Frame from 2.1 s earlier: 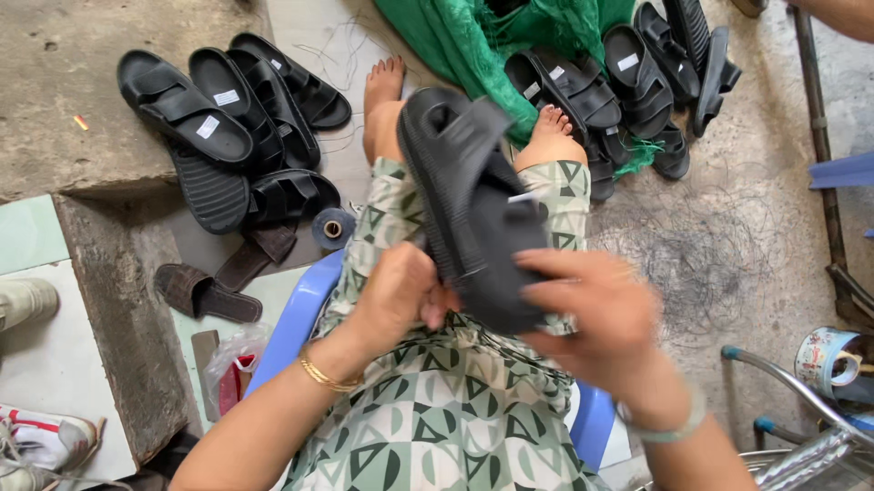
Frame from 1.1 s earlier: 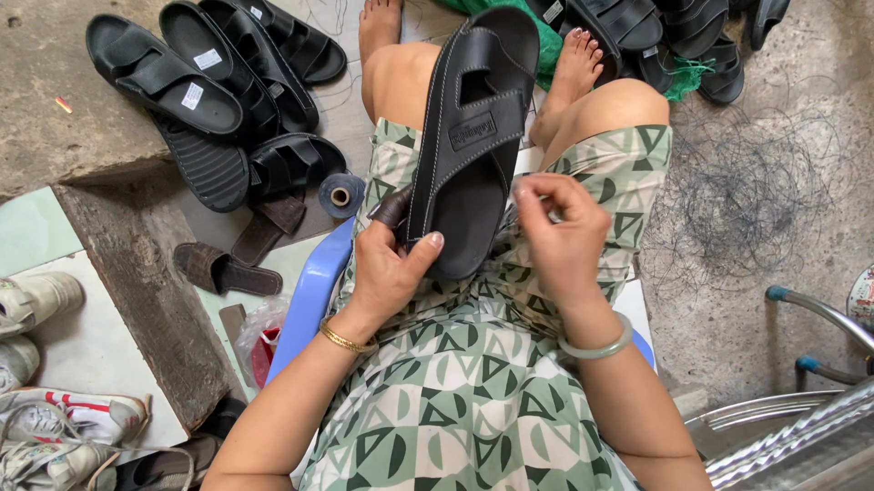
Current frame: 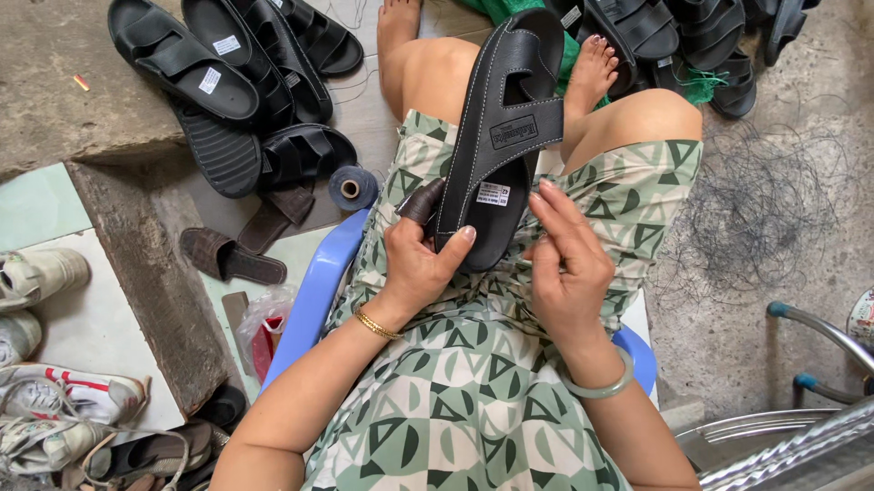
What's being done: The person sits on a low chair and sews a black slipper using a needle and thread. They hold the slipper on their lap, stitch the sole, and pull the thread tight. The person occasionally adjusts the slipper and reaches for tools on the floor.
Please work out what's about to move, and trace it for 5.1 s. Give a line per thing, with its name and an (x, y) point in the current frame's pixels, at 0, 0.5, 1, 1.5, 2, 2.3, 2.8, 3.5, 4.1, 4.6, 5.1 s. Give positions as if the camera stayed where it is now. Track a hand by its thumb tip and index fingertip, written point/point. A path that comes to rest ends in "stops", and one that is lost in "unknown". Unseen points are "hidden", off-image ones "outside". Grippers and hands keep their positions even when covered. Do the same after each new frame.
black slipper with white stitching: (503, 139) (516, 148) (512, 155) (518, 149) (523, 154) (526, 156) (529, 156) (527, 149) (516, 134) (519, 150) (523, 155)
left hand: (468, 227)/(443, 184) (500, 246)/(467, 194) (481, 282)/(461, 240) (510, 281)/(496, 191) (507, 283)/(494, 196) (507, 286)/(495, 199) (511, 286)/(496, 197) (496, 278)/(449, 252) (422, 269)/(481, 174) (466, 334)/(474, 334) (453, 247)/(454, 244)
right hand: (548, 232)/(530, 199) (538, 262)/(525, 240) (564, 277)/(547, 250) (565, 280)/(531, 246) (562, 294)/(527, 251) (562, 289)/(527, 248) (567, 288)/(526, 250) (528, 263)/(517, 254) (470, 281)/(482, 237) (505, 273)/(509, 276) (521, 274)/(510, 240)

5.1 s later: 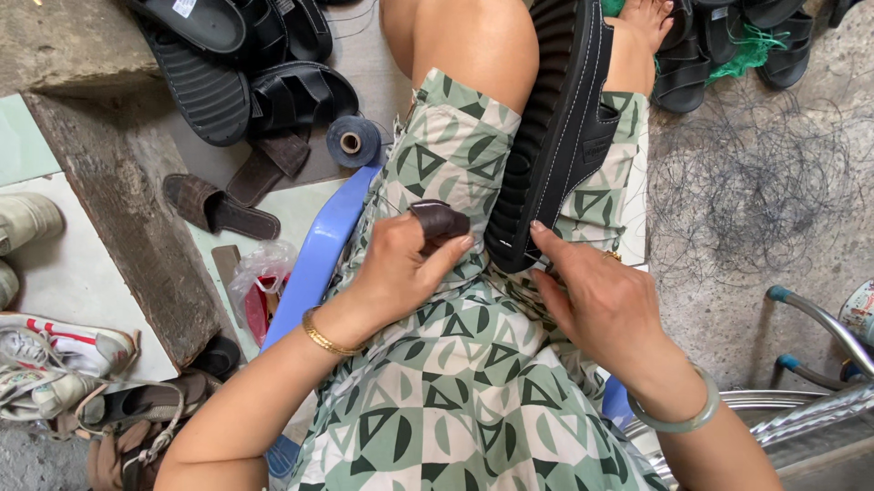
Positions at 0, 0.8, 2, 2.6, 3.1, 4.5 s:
black slipper with white stitching: (556, 130) (545, 140) (602, 119) (552, 141) (552, 141) (567, 124)
sewing needle tool: (541, 263) hidden hidden outside hidden (533, 248)
thin dark sewing thread: (500, 244) (486, 247) hidden hidden (516, 253) (500, 243)
left hand: (470, 240)/(471, 236) (342, 243)/(342, 206) (582, 264)/(601, 178) (428, 262)/(420, 232) (236, 226)/(199, 160) (510, 284)/(539, 162)
right hand: (543, 272)/(536, 235) (734, 304)/(697, 266) outside outside outside (586, 277)/(545, 245)

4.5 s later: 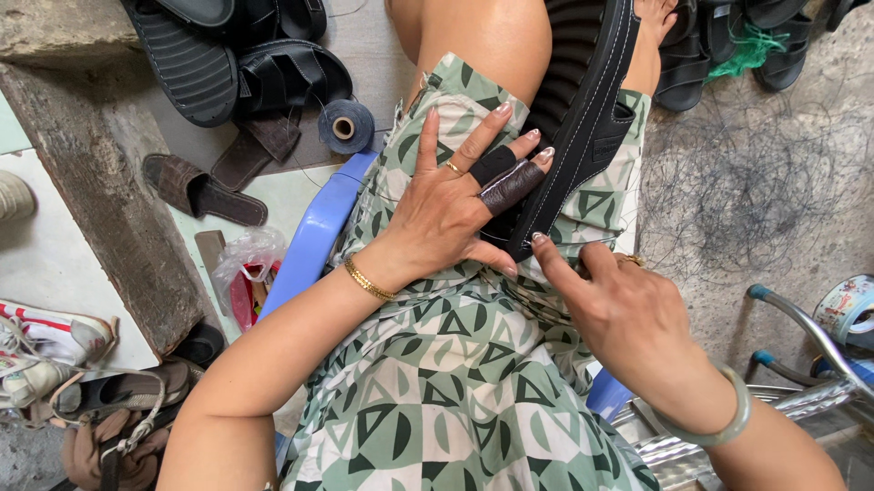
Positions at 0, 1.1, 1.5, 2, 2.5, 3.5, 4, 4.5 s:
sewing needle tool: (533, 247) (538, 254) (540, 257) (543, 254) hidden hidden (588, 277) (579, 272)
thin dark sewing thread: (500, 240) (491, 238) (493, 243) (505, 234) (585, 260) (536, 248) (532, 242) (527, 244)
left hand: (507, 282)/(545, 158) (501, 279)/(536, 169) (479, 257)/(458, 224) (495, 251)/(492, 244) (520, 268)/(470, 257) (486, 271)/(499, 221) (524, 170)/(501, 166) unknown
right hand: (584, 278)/(545, 244) (550, 261)/(523, 224) (534, 268)/(534, 223) (538, 265)/(533, 230) (655, 309)/(643, 285) outside (562, 277)/(567, 276) (559, 262)/(573, 271)

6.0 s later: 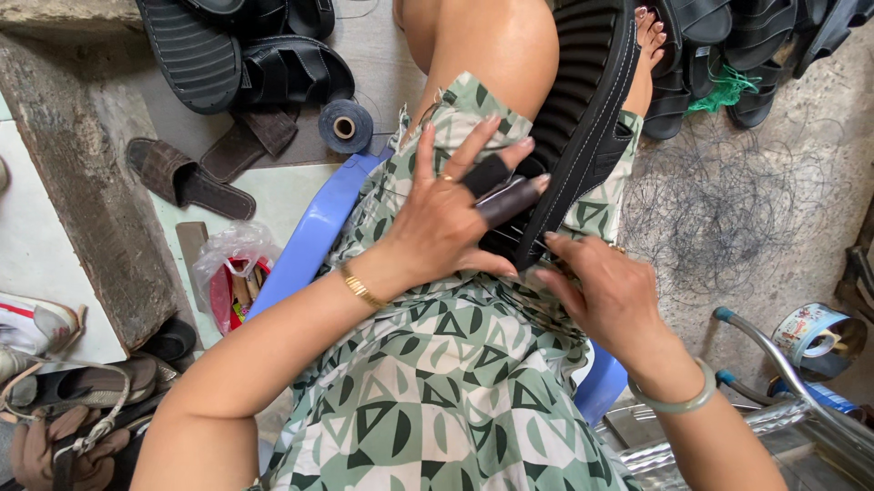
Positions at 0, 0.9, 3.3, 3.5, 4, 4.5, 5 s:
black slipper with white stitching: (574, 130) (581, 132) (571, 161) (569, 165) (576, 162) (581, 160) (586, 155)
sewing needle tool: (552, 259) (570, 249) (640, 273) (553, 272) (538, 268) (537, 264) (546, 268)
thin dark sewing thread: (503, 236) (555, 246) (503, 245) (494, 252) (501, 251) stops
left hand: (510, 268)/(529, 184) (539, 271)/(511, 205) (392, 8)/(378, 17) (336, 93)/(314, 63) (497, 305)/(545, 182) (504, 303)/(553, 186) (496, 302)/(552, 185)
right hand: (545, 264)/(556, 243) (602, 275)/(588, 236) (615, 277)/(623, 262) (578, 304)/(570, 263) (567, 303)/(552, 263) (569, 304)/(550, 257) (536, 276)/(552, 262)

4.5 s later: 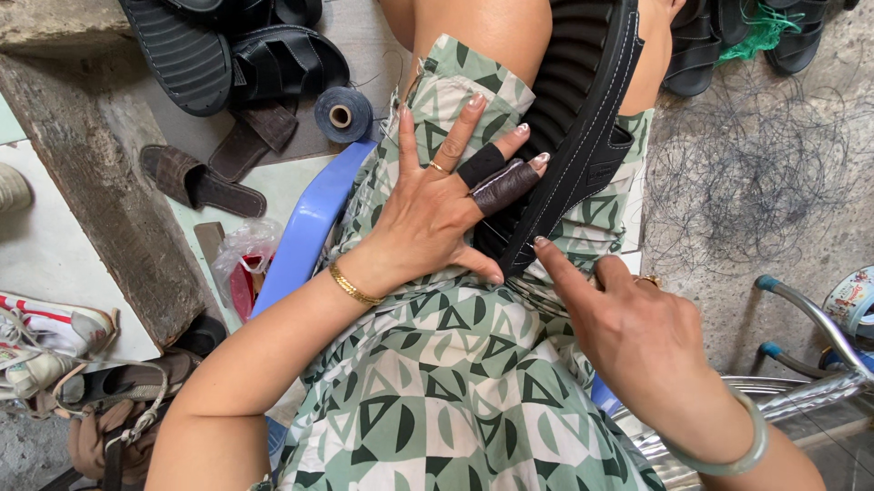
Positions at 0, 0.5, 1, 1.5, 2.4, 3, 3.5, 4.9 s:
black slipper with white stitching: (574, 134) (577, 128) (571, 140) (579, 140) (570, 144) (568, 143) (556, 146) (565, 134)
sewing needle tool: (533, 250) (542, 254) (542, 258) (546, 261) (553, 267) (537, 266) hidden (539, 244)
thin dark sewing thread: (494, 232) (496, 233) (502, 235) (538, 253) (524, 255) (517, 257) (522, 256) (495, 230)
left hand: (500, 292)/(541, 166) (492, 291)/(540, 165) (484, 284)/(476, 279) (518, 272)/(468, 257) (489, 286)/(445, 280) (488, 286)/(445, 281) (395, 336)/(361, 319) (503, 280)/(536, 154)
right hand: (569, 290)/(546, 241) (532, 262)/(548, 247) (539, 265)/(542, 220) (583, 283)/(565, 229) (536, 267)/(541, 260) (531, 270)/(530, 260) unknown

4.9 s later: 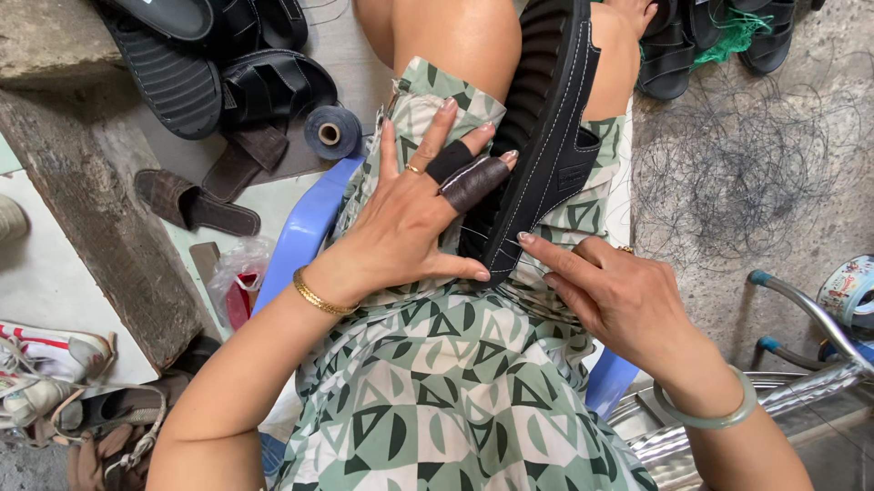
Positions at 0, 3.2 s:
right hand: (555, 273)/(531, 239) (468, 270)/(472, 278)

